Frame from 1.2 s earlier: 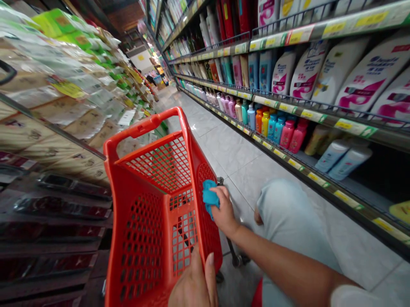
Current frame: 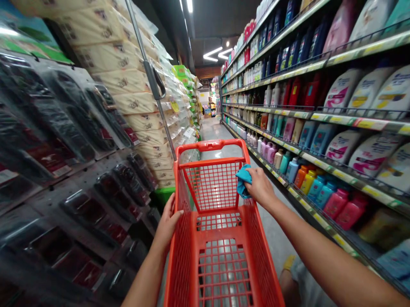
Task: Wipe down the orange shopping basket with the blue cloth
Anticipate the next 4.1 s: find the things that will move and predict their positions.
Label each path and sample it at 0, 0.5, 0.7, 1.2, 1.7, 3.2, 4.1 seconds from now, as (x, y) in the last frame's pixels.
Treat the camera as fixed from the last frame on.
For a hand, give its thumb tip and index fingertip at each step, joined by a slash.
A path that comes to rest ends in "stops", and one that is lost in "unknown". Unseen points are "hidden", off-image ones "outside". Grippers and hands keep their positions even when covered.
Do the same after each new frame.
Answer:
orange shopping basket cart: (217, 226) (217, 215) (218, 209) (217, 207) (215, 204) (228, 211) (232, 219)
blue cloth: (244, 180) (227, 157) (206, 160) (214, 139) (181, 153) (206, 209) (236, 208)
left hand: (183, 208)/(175, 194) (185, 199)/(179, 185) (188, 199)/(182, 185) (192, 203)/(183, 189) (194, 209)/(184, 192) (197, 206)/(187, 189) (200, 204)/(189, 188)
right hand: (246, 182)/(243, 172) (233, 155)/(232, 155) (208, 160)/(207, 160) (217, 145)/(214, 138) (186, 155)/(182, 154) (211, 213)/(205, 211) (228, 218)/(226, 217)

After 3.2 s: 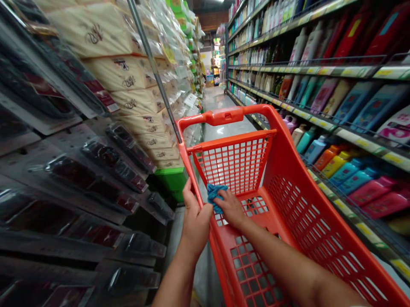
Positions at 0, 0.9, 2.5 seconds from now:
orange shopping basket cart: (256, 213) (263, 224) (260, 240)
blue cloth: (216, 196) (253, 196) hidden
right hand: (221, 201)/(214, 199) (243, 208)/(239, 205) unknown

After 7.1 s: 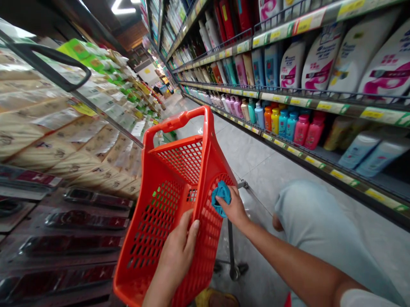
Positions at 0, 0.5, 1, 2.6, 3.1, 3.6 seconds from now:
orange shopping basket cart: (179, 205) (182, 205) (183, 203) (184, 197) (181, 194) (177, 195)
blue cloth: (221, 198) (218, 200) (221, 217) (220, 202) (227, 188) (231, 186)
left hand: (195, 223)/(196, 215) (196, 219)/(199, 217) (197, 218)/(200, 213) (194, 224)/(195, 213) (201, 191)/(195, 187) (194, 187)/(193, 191)
right hand: (218, 198)/(221, 189) (217, 200)/(215, 190) (220, 223)/(218, 209) (221, 198)/(223, 191) (228, 185)/(230, 181) (231, 188)/(231, 183)

